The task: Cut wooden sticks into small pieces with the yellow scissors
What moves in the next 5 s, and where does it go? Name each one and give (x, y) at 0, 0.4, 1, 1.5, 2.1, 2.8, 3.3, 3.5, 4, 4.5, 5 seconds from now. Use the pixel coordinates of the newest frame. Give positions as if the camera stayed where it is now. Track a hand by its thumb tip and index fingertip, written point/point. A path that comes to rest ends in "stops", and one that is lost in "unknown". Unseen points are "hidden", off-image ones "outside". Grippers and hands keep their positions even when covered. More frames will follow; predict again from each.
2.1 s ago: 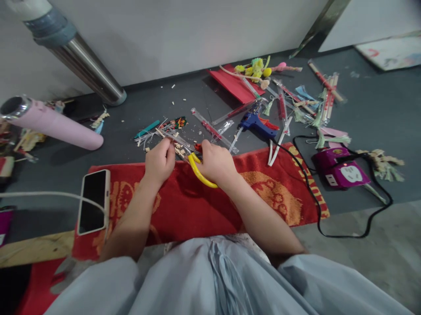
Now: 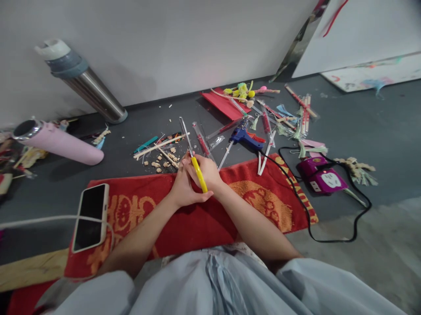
yellow-handled scissors: (193, 157) (193, 157) (193, 156) (185, 166) (185, 166) (186, 167) (186, 165) (190, 160) (188, 161) stops
wooden stick: (160, 145) (160, 145) (160, 146) (153, 161) (152, 162) (150, 163) (147, 158) (149, 145) (148, 148) (147, 148) (145, 154)
left hand: (212, 193)/(196, 155) (211, 193)/(196, 155) (203, 193)/(189, 152) (160, 157)/(160, 145) (159, 157)/(163, 152) (158, 154)/(165, 152) (168, 161)/(171, 149) (196, 187)/(188, 151) (211, 194)/(192, 155) (210, 193)/(191, 155) (182, 171)/(168, 145)
right hand: (183, 161)/(187, 166) (184, 160)/(186, 166) (182, 160)/(190, 166) (175, 169)/(189, 167) (173, 171)/(189, 165) (174, 170)/(189, 169) (174, 168)/(188, 172) (178, 163)/(186, 172) (177, 163)/(183, 169) (177, 163)/(183, 170) (174, 166)/(187, 171)

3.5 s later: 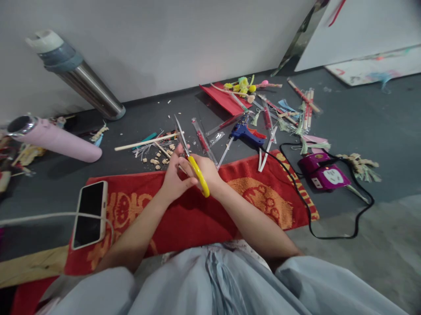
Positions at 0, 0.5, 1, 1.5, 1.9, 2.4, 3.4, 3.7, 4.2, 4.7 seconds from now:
yellow-handled scissors: (189, 157) (187, 158) (186, 158) (186, 160) (184, 164) (184, 164) (185, 163) (189, 157) stops
wooden stick: (146, 142) (145, 144) (144, 145) (141, 150) (144, 158) (144, 159) (148, 156) (149, 145) stops
left hand: (195, 184)/(187, 147) (210, 191)/(191, 151) (209, 190)/(190, 151) (180, 168)/(166, 142) (156, 153)/(154, 149) (157, 153)/(157, 150) (164, 154)/(167, 146) (206, 197)/(193, 152) (211, 190)/(192, 152) (210, 188)/(192, 152)
right hand: (176, 160)/(185, 169) (175, 160)/(182, 166) (175, 160)/(182, 166) (173, 163)/(186, 168) (170, 167)/(187, 166) (169, 170)/(186, 164) (172, 165)/(188, 171) (176, 159)/(186, 170) stops

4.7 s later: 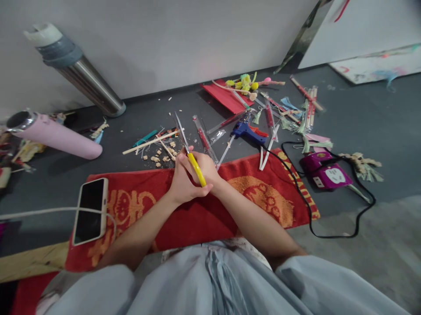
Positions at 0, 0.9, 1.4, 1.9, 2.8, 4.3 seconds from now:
wooden stick: (151, 143) (148, 157) (148, 156) (151, 157) (153, 157) (153, 151)
left hand: (211, 186)/(193, 149) (157, 151)/(158, 145) (157, 149)/(158, 144) (161, 149)/(162, 145) (161, 147)/(163, 145) (209, 192)/(193, 150)
right hand: (176, 156)/(183, 166) (171, 165)/(187, 160) (171, 167)/(187, 160) (172, 167)/(188, 161) (174, 164)/(189, 162) (177, 163)/(188, 162)

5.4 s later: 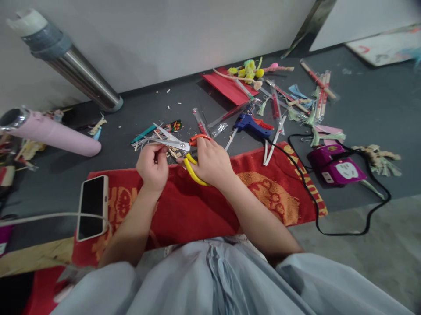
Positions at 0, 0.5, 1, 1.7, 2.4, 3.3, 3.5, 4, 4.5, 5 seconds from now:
left hand: (164, 149)/(165, 147) (165, 149)/(168, 146) (166, 149)/(170, 146) (167, 152)/(171, 149) (167, 150)/(171, 150) (169, 150)/(173, 153) stops
right hand: (176, 157)/(194, 146) (175, 158)/(193, 146) (176, 159)/(194, 146) (175, 163)/(192, 152) stops

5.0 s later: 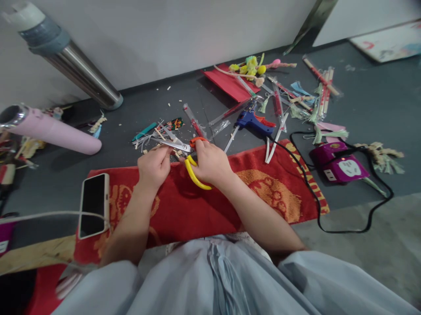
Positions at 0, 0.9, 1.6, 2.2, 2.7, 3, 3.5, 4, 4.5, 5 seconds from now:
wooden stick: (169, 151) (167, 153) (169, 153) (169, 152) (167, 156) (168, 155) (168, 156) (166, 162) (167, 159) (169, 152)
left hand: (168, 149)/(171, 153) (167, 149)/(170, 152) (170, 149)/(171, 158) (170, 149)/(169, 159) (174, 150)/(176, 160) (173, 148)/(176, 157) (174, 148)/(175, 159) (173, 154)/(176, 162) (173, 149)/(177, 158) (171, 151)/(174, 156)
right hand: (178, 158)/(194, 149) (177, 162)/(193, 151) (177, 159)/(193, 151) (177, 159)/(193, 150) (177, 164)/(195, 149) (178, 160)/(194, 149) (177, 162)/(193, 149) (177, 167)/(192, 154) (179, 162)/(193, 152) (178, 163)/(193, 151)

